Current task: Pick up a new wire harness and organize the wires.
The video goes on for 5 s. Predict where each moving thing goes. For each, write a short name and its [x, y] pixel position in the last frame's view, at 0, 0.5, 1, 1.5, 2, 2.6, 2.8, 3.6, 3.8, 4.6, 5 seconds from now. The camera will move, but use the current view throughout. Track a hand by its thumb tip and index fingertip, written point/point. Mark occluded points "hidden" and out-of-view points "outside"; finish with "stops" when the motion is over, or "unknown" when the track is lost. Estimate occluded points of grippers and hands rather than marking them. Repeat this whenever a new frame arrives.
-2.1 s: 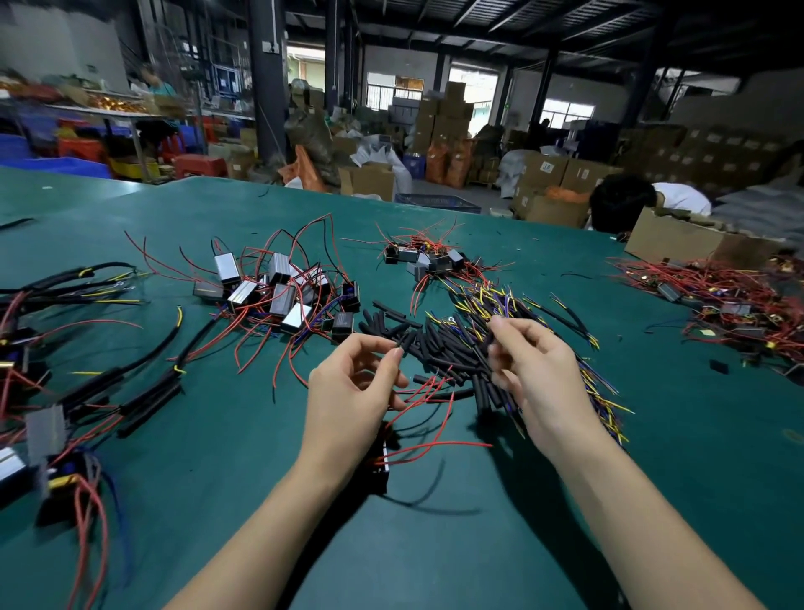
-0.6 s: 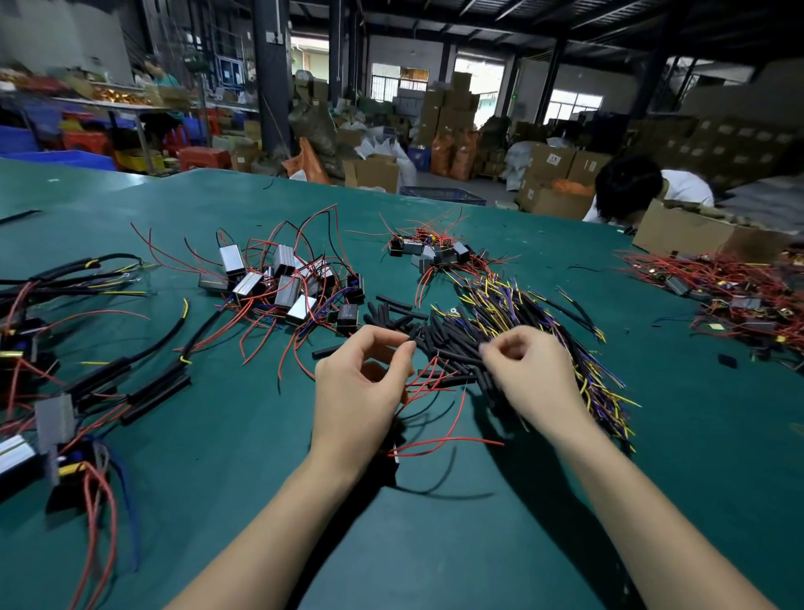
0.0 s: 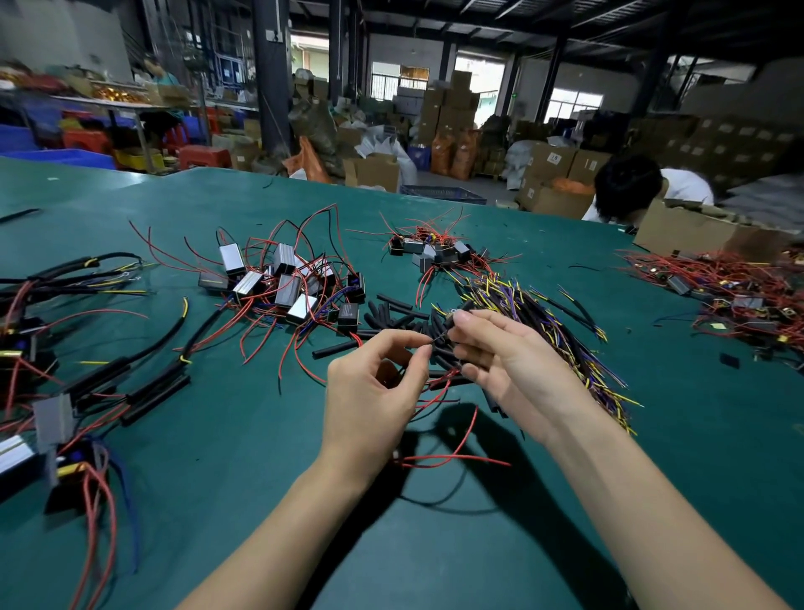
black module with red wires: [392, 458] [391, 459] [395, 448] [399, 438] [398, 437] hidden hidden [388, 445] [387, 450] [395, 437] [393, 442]
short black sleeve tube: [446, 330] [445, 333] [431, 337] [442, 347] [423, 362] hidden hidden [391, 371] [393, 375] hidden hidden
short black sleeve tube: hidden hidden hidden hidden hidden hidden hidden [477, 381] [466, 383] [481, 307] [477, 321]
left hand: [427, 347]/[433, 345] [425, 344]/[432, 343] [427, 348]/[414, 349] [424, 357]/[428, 365] [422, 376]/[416, 377] [433, 363]/[441, 359] [414, 349]/[413, 353] [444, 370]/[433, 345] [445, 375]/[436, 374] [418, 346]/[428, 341] [415, 338]/[421, 327]
right hand: [451, 317]/[455, 317] [448, 326]/[447, 328] [435, 333]/[433, 334] [449, 328]/[452, 333] [431, 345]/[440, 358] [415, 389]/[405, 389] [500, 341]/[477, 336] [462, 383]/[490, 390] [459, 387]/[482, 394] [468, 309]/[467, 306] [462, 317]/[465, 322]

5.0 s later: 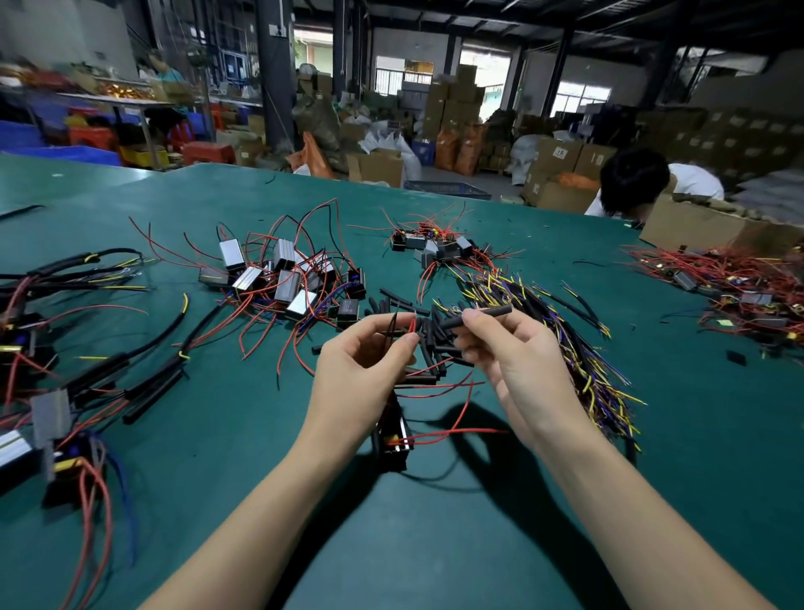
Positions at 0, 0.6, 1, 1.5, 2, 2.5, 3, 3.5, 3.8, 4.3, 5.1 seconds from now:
black module with red wires: [392, 439] [391, 455] [386, 451] [386, 451] [387, 452] [385, 452] [382, 453] [387, 452] [389, 450] [388, 453] [393, 448]
short black sleeve tube: [477, 317] [474, 317] [478, 312] [482, 314] [478, 318] [474, 318] [476, 315] [457, 324] [455, 324] [455, 325] [470, 324]
left hand: [414, 334]/[421, 322] [429, 350]/[443, 335] [424, 340]/[437, 330] [424, 340]/[437, 330] [426, 343]/[439, 331] [427, 344]/[438, 331] [424, 343]/[438, 335] [428, 343]/[442, 333] [428, 341]/[441, 335] [427, 343]/[440, 339] [440, 373]/[426, 364]
right hand: [462, 312]/[465, 317] [460, 316]/[460, 316] [468, 309]/[469, 312] [471, 308]/[473, 311] [467, 311]/[468, 315] [462, 312]/[465, 317] [465, 309]/[467, 312] [460, 313]/[455, 317] [455, 318]/[452, 326] [454, 318]/[452, 327] [446, 335]/[443, 340]

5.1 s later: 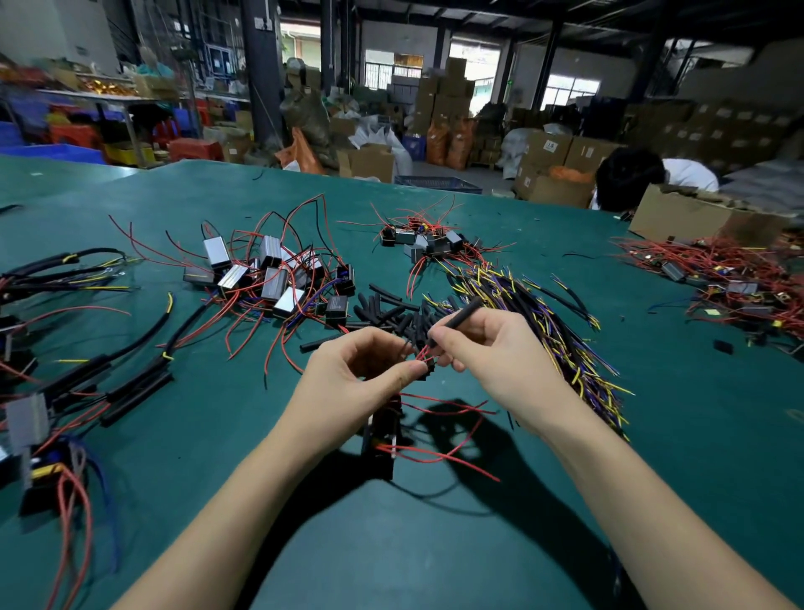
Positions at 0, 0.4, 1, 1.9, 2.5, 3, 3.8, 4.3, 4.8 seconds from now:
black module with red wires: [381, 445] [386, 440] [396, 445] [372, 430] [377, 442] [394, 431] [375, 425] stops
short black sleeve tube: [457, 319] [455, 319] [465, 326] [447, 341] [429, 356] [420, 374] hidden hidden hidden
black-sleeved harness with yellow and purple wires: hidden hidden hidden hidden hidden hidden hidden [543, 311] [524, 277]
left hand: [427, 369]/[414, 360] [415, 370]/[406, 376] [423, 370]/[419, 381] [411, 351]/[409, 362] [421, 358]/[419, 367] [412, 367]/[413, 372] [426, 357]/[423, 350] [397, 345]/[404, 349] [412, 340]/[413, 359]
right hand: [433, 330]/[430, 336] [426, 339]/[421, 343] [434, 353]/[430, 349] [464, 331]/[463, 335] [448, 353]/[444, 358] [428, 376]/[424, 374] [424, 351]/[422, 352] [534, 309]/[547, 320] [535, 290]/[538, 307]

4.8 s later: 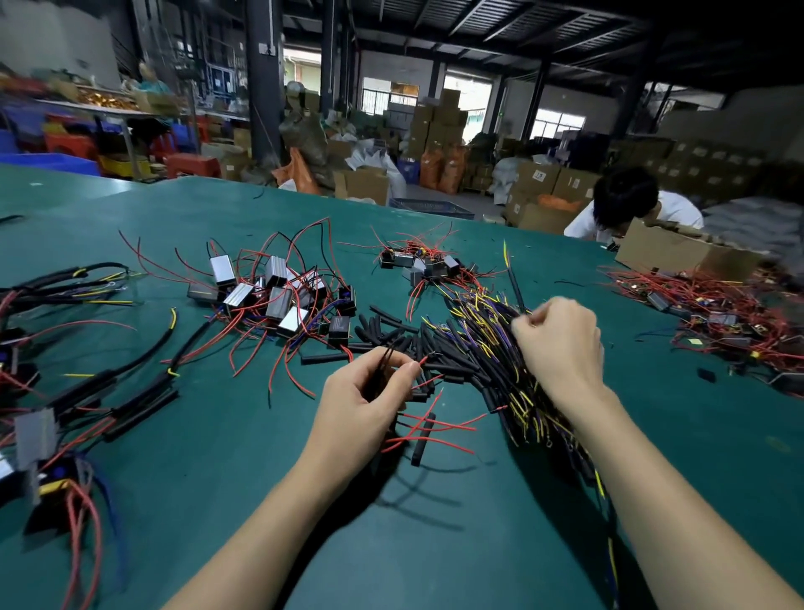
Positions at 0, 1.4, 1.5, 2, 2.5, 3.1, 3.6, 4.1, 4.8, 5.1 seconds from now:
black module with red wires: [381, 447] [363, 457] [364, 457] [368, 461] [374, 463] [379, 461] [385, 469] [384, 469] [372, 463] [371, 465]
black-sleeved harness with yellow and purple wires: [521, 306] [470, 392] [469, 392] [466, 397] [485, 409] [496, 406] [494, 371] [491, 374] [487, 370] [479, 379]
left hand: [416, 364]/[417, 382] [396, 348]/[402, 355] [398, 349]/[404, 358] [411, 360]/[410, 374] [424, 376]/[423, 388] [412, 355]/[416, 369] [422, 365]/[435, 360] [425, 359]/[434, 361] [434, 367]/[440, 383] [424, 371]/[431, 391]
right hand: [532, 318]/[535, 335] [451, 375]/[431, 406] [450, 378]/[432, 411] [430, 377]/[421, 376] [431, 371]/[429, 384] [441, 357]/[437, 369] [439, 346]/[436, 357] [435, 353]/[433, 362] [432, 367]/[428, 370] [430, 369]/[431, 373]

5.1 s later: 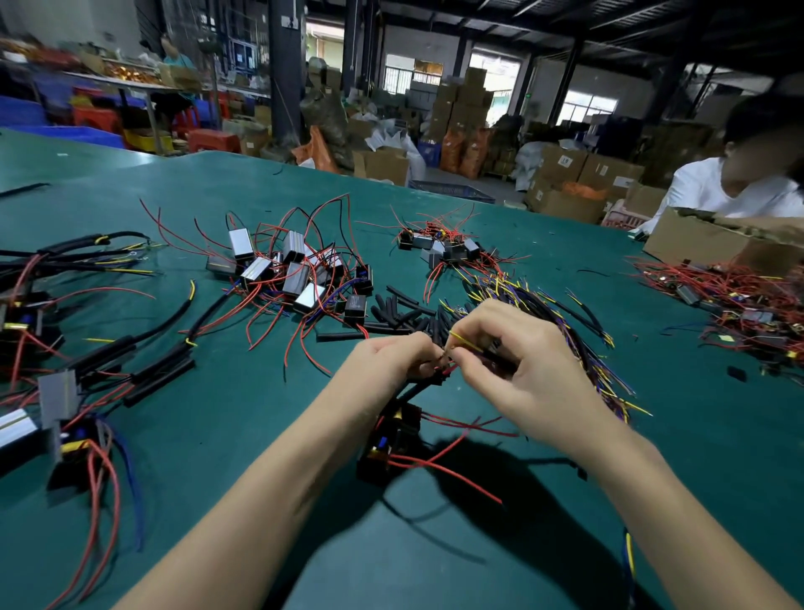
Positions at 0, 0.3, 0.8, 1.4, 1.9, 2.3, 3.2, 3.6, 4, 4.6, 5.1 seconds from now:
black-sleeved harness with yellow and purple wires: [502, 362] [509, 354] [508, 356] [508, 358] [505, 378] [503, 365] [502, 371] [499, 371] [503, 365] [500, 371] [514, 371]
left hand: [445, 352]/[452, 373] [455, 354]/[453, 352] [449, 350]/[441, 358] [455, 343]/[453, 365] [445, 342]/[445, 351] [450, 349]/[448, 357] [458, 354]/[455, 363] [454, 350]/[452, 356] [457, 348]/[455, 363] [450, 370]/[452, 364] [466, 382]/[460, 383]
right hand: [451, 350]/[453, 354] [456, 343]/[453, 353] [456, 348]/[454, 353] [459, 341]/[457, 341] [453, 336]/[460, 357] [456, 352]/[464, 362] [472, 361]/[470, 363] [459, 347]/[460, 361] [468, 350]/[470, 361] [461, 359]/[462, 374] [465, 378]/[469, 391]

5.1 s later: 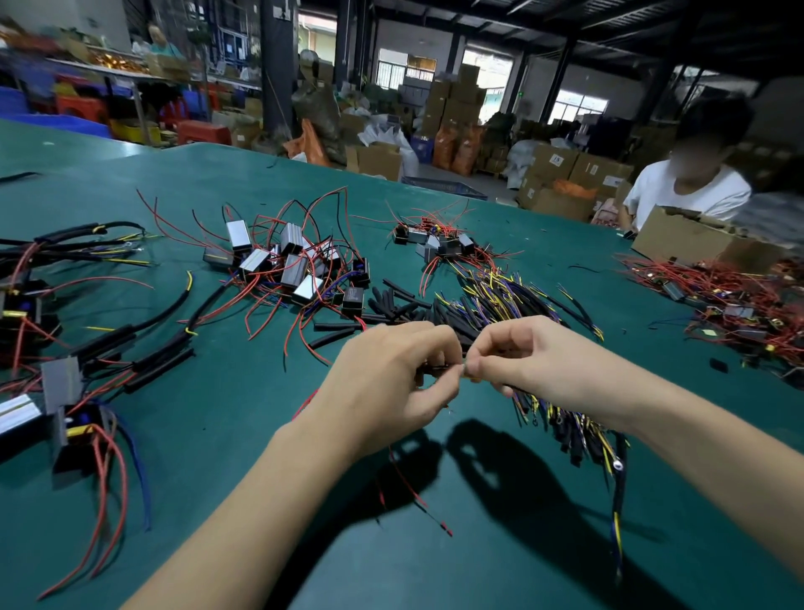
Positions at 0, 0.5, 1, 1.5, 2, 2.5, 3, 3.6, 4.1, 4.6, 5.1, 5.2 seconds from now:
black module with red wires: hidden [385, 394] [385, 396] [385, 398] [390, 397] [394, 397] [399, 397] [412, 367] [409, 361] [404, 365] [404, 376] [402, 374]
black-sleeved harness with yellow and purple wires: [509, 358] [545, 373] [493, 336] [495, 334] [497, 331] [509, 336] [506, 377] [512, 394] stops
left hand: [463, 368]/[457, 369] [433, 337]/[422, 349] [440, 337]/[433, 345] [436, 334]/[439, 345] [434, 332]/[426, 340] [466, 330]/[459, 305] [425, 325]/[433, 299] [443, 354]/[441, 345] [448, 348]/[439, 351] [438, 353]/[449, 340] [427, 322]/[429, 333] [420, 315]/[422, 319]
right hand: [461, 365]/[466, 377] [451, 329]/[454, 344] [451, 331]/[452, 343] [453, 320]/[451, 328] [447, 328]/[448, 339] [459, 328]/[462, 337] [452, 327]/[455, 341] [445, 348]/[444, 360] [447, 347]/[447, 361] [451, 336]/[442, 356] [458, 332]/[453, 339] [461, 328]/[456, 336]

